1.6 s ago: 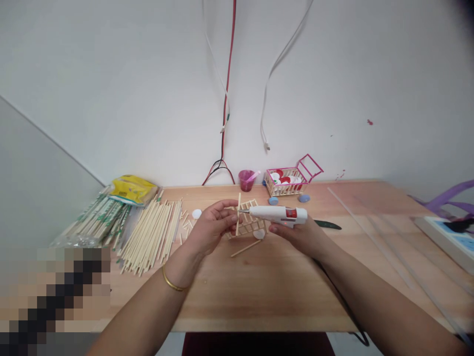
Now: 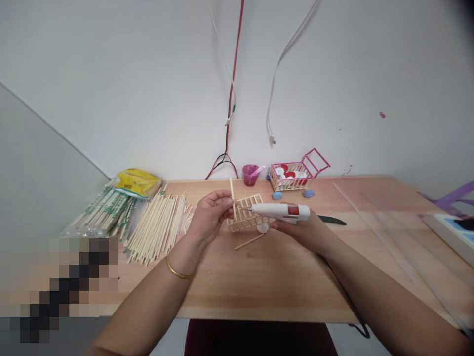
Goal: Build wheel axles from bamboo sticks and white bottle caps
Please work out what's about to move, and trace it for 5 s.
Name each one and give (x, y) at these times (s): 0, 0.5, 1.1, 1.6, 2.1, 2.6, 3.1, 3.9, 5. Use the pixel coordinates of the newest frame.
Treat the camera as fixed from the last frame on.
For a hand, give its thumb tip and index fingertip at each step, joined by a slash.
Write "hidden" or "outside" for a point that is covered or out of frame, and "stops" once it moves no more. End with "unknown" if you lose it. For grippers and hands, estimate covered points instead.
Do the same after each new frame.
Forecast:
white hot glue gun: (281, 212) (298, 193) (306, 189) (304, 190) (303, 191) (301, 191) (287, 199) (287, 240) (287, 240)
bamboo stick: (233, 199) (236, 194) hidden hidden hidden (243, 198) stops
left hand: (235, 201)/(231, 196) (235, 202)/(235, 198) (238, 203)/(244, 204) (239, 202)/(242, 205) (239, 203)/(241, 205) (227, 195)/(232, 193) (227, 199)/(230, 200) (235, 202)/(232, 198) (232, 204)/(229, 205)
right hand: (270, 223)/(276, 222) (283, 203)/(284, 200) (289, 200)/(290, 198) (287, 201)/(290, 202) (287, 202)/(297, 206) (284, 203)/(290, 204) (279, 211)/(278, 200) (275, 201)/(272, 204) (260, 197)/(263, 201)

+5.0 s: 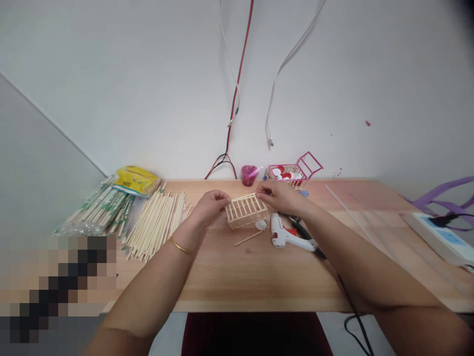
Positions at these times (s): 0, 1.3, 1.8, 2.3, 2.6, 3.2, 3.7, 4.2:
right hand: (259, 194)/(263, 199) (258, 193)/(261, 197) (258, 193)/(260, 198) (258, 193)/(259, 198) (259, 193)/(257, 196) (248, 195)/(246, 196) stops

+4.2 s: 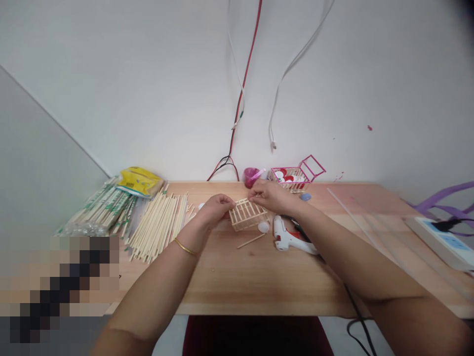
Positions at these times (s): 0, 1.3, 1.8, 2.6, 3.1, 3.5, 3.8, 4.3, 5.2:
bamboo stick: (252, 240) (252, 240) (252, 240) (252, 240) (252, 240) (252, 240) (252, 240) (252, 240) (249, 202)
bamboo cart frame: (249, 214) (249, 210) (247, 207) (249, 204) (249, 204) (247, 205) stops
left hand: (238, 205)/(234, 206) (239, 228)/(236, 190) (238, 221)/(238, 190) (251, 225)/(250, 195) (252, 229)/(252, 197) (247, 221)/(238, 187) (241, 221)/(234, 189) (241, 198)/(239, 200) (238, 206)/(244, 207)
right hand: (251, 198)/(250, 201) (268, 220)/(259, 189) (260, 215)/(255, 188) (257, 211)/(254, 188) (257, 212)/(254, 189) (255, 215)/(252, 187) (254, 216)/(250, 190) (281, 213)/(273, 201) (261, 200)/(257, 202)

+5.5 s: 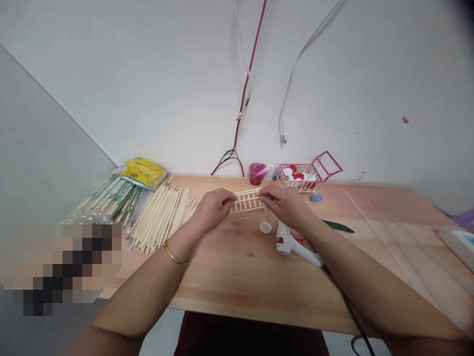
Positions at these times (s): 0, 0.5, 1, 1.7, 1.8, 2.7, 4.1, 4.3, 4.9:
white hot glue gun: (290, 244) (290, 244) (290, 244) (290, 244) (290, 244) (290, 244) (290, 244) (290, 244) (300, 231)
bamboo stick: (248, 199) (246, 198) (246, 198) (245, 198) (245, 198) (247, 195) (256, 210) (254, 208) (248, 215)
left hand: (232, 202)/(236, 201) (228, 204)/(233, 204) (226, 204)/(232, 204) (226, 203)/(230, 201) (226, 202)/(229, 201) (228, 195)/(224, 190) (252, 213)/(254, 209) (251, 211)/(253, 212) (254, 212)/(254, 215)
right hand: (260, 196)/(259, 199) (264, 198)/(256, 199) (266, 200)/(259, 201) (265, 201)/(259, 201) (265, 201)/(259, 201) (265, 195)/(268, 205) (269, 210)/(269, 213) (278, 214)/(278, 208) (306, 248)/(299, 224)

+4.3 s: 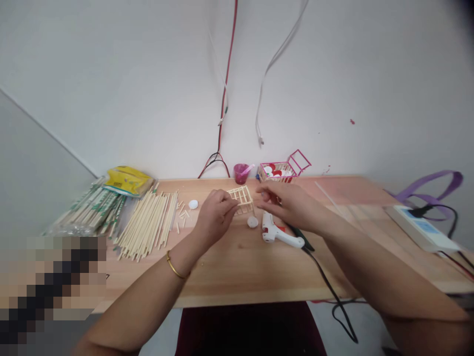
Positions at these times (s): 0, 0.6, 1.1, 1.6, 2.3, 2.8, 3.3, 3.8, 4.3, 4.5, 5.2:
white hot glue gun: (275, 232) (281, 220) (288, 216) (284, 215) (290, 214) (286, 218) (284, 217) (279, 217) (278, 217) (279, 214) (275, 224)
bamboo stick: (241, 205) (236, 211) (241, 216) (241, 218) (238, 217) (237, 212) (234, 203) (237, 204) (237, 203) (235, 199) (229, 197)
left hand: (238, 206)/(240, 208) (240, 206)/(241, 209) (246, 215)/(248, 216) (246, 215)/(247, 220) (243, 211)/(244, 212) (239, 209)/(239, 202) (240, 212)/(240, 205) (242, 212)/(237, 208) (241, 213)/(236, 209) (241, 210)/(236, 209) (232, 201)/(233, 205)
right hand: (261, 206)/(260, 201) (287, 234)/(280, 215) (271, 229)/(273, 226) (269, 226)/(268, 222) (272, 226)/(276, 225) (270, 229)/(272, 227) (270, 229)/(269, 223) (264, 229)/(267, 228) (264, 229)/(262, 224) (265, 223)/(263, 216) (262, 235)/(267, 234)

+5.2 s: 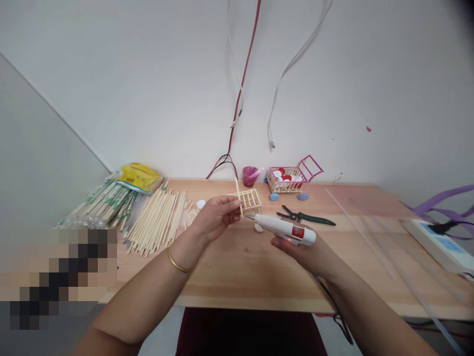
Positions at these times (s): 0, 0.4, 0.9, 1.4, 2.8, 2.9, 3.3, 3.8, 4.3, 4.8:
white hot glue gun: (284, 228) (283, 229) (293, 222) (293, 238) stops
left hand: (243, 202)/(243, 206) (243, 202)/(242, 207) (235, 196)/(233, 196) (228, 199)/(231, 201) (222, 190)/(224, 189) (220, 192)/(222, 193) (224, 198)/(223, 202) (224, 199)/(223, 203) (226, 203)/(224, 206) (225, 206)/(224, 206)
right hand: (271, 239)/(276, 239) (270, 239)/(280, 241) (282, 235)/(289, 224) (299, 248)/(296, 234) (259, 194)/(260, 197) (259, 194)/(260, 197) (258, 194)/(260, 197) (257, 194)/(258, 198) (256, 196)/(257, 200) (258, 200)/(259, 203)

